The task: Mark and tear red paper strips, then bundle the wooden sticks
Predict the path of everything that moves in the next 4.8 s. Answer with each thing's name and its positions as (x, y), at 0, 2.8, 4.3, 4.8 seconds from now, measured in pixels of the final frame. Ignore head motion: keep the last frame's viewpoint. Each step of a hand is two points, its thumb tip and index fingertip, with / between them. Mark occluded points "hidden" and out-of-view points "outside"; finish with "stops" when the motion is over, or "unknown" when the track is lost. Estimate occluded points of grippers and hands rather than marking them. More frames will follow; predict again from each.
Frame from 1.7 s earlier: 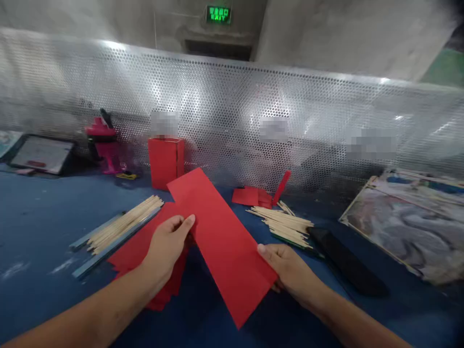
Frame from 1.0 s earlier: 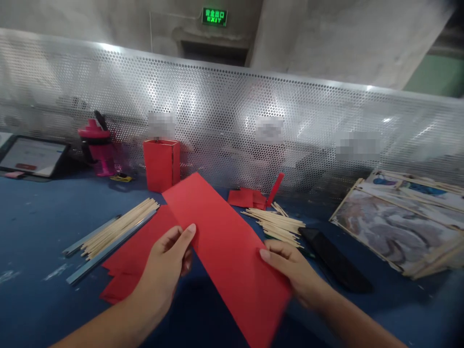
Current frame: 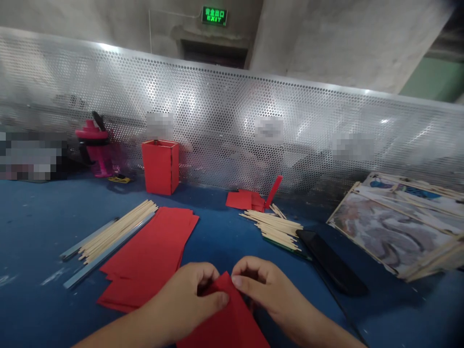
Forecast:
long red paper strip: (225, 324) (229, 272) (228, 268) (231, 232)
red paper template strip: (150, 244) (150, 244) hidden (244, 270)
left hand: (226, 292)/(218, 297) outside/(228, 326) unknown
right hand: (230, 279)/(235, 284) (230, 317)/(222, 280) (232, 309)/(222, 281) (256, 244)/(244, 249)

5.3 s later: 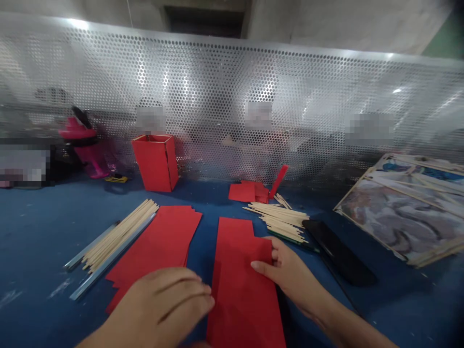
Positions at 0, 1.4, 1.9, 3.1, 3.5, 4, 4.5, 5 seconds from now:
left hand: outside/(220, 314) outside/(244, 345) outside outside outside stops
right hand: (249, 259)/(252, 243) (245, 273)/(247, 258) (244, 273)/(246, 257) (243, 275)/(244, 259) (243, 274)/(245, 258) stops

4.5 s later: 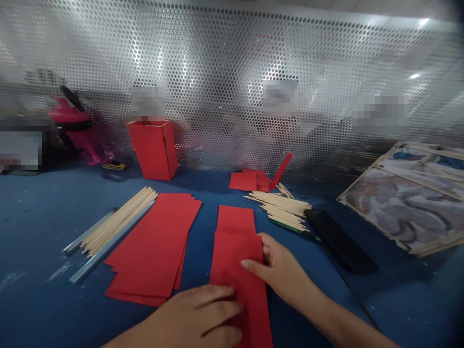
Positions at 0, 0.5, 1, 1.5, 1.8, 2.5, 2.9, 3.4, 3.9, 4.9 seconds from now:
red paper template strip: (240, 282) (240, 282) (239, 283) (239, 282) (239, 282) (240, 288) (239, 280) (236, 273) (237, 273) (235, 262)
slim green craft knife: (291, 228) (291, 228) (291, 228) (291, 228) (291, 228) (291, 228) (291, 228) (290, 229) (289, 229) (271, 208)
left hand: outside/(244, 335) outside/(245, 336) (232, 345)/(246, 332) (231, 345)/(245, 333) outside/(245, 334) (233, 343)/(254, 335) (251, 324)/(244, 312) (263, 306)/(257, 286) (267, 302)/(260, 271) (258, 274)/(259, 269)
right hand: (242, 260)/(242, 243) (242, 261)/(242, 243) (242, 261)/(243, 244) (242, 261)/(243, 243) (243, 261)/(243, 244) (257, 246)/(250, 233) (253, 255)/(244, 244) (270, 237)/(262, 237) (316, 245)/(310, 246) (280, 212)/(275, 223)

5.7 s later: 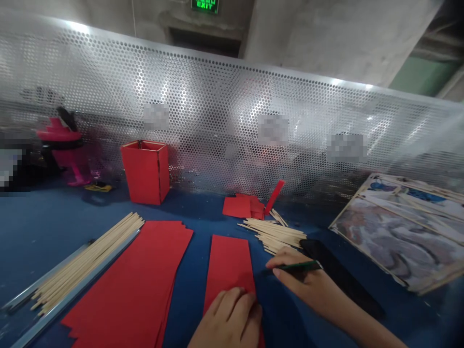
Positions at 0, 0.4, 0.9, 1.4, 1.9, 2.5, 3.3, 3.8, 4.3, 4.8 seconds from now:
red paper template strip: (231, 311) (231, 309) (231, 311) (232, 314) (232, 316) (233, 319) (232, 320) (233, 320) (236, 319) (233, 316)
slim green craft knife: (294, 267) (284, 271) (286, 271) (286, 272) (287, 277) (289, 274) (292, 273) (301, 268) (289, 260) (292, 235)
left hand: (254, 320)/(260, 304) (249, 321)/(257, 308) (254, 323)/(260, 306) (253, 325)/(259, 308) (253, 325)/(259, 307) (257, 330)/(260, 308) (252, 332)/(260, 309) (258, 347)/(258, 308) (227, 304)/(225, 278) (228, 319)/(222, 290)
right hand: (274, 268)/(267, 271) (258, 271)/(255, 271) (259, 277)/(258, 276) (258, 278)/(257, 276) (259, 280)/(257, 280) (260, 281)/(258, 279) (265, 280)/(263, 280) (283, 246)/(287, 271) (281, 258)/(273, 251) (294, 245)/(285, 231)

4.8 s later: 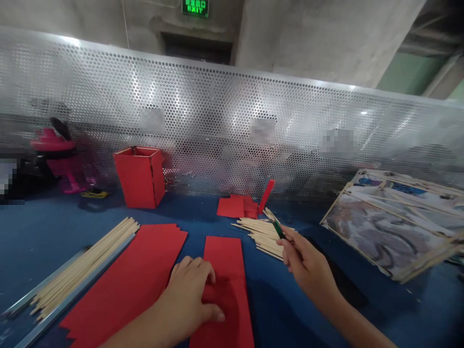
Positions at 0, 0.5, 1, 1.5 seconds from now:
red paper template strip: (225, 311) (212, 309) (134, 295) (139, 297)
slim green craft knife: (280, 232) (287, 250) (276, 248) hidden
left hand: (220, 314)/(214, 287) (203, 269)/(204, 275) (159, 239)/(156, 250) (169, 240)/(164, 242)
right hand: (282, 241)/(275, 229) (284, 235)/(279, 232) (271, 247)/(269, 255) (273, 257)/(262, 251)

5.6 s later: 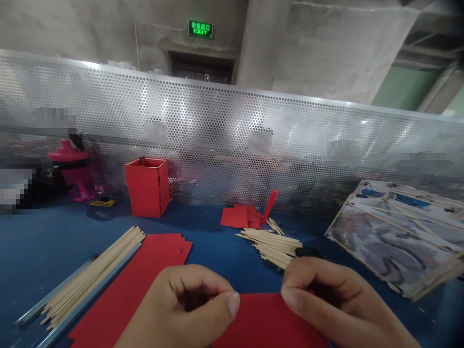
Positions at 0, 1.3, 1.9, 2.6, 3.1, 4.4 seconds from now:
long red paper strip: (265, 324) (259, 335) (248, 329) (224, 309) (257, 341) (221, 316)
right hand: (277, 288)/(287, 311) (243, 304)/(242, 306) (251, 297)/(254, 297) (268, 259)/(271, 263) (239, 298)/(245, 300) (267, 298)/(268, 299)

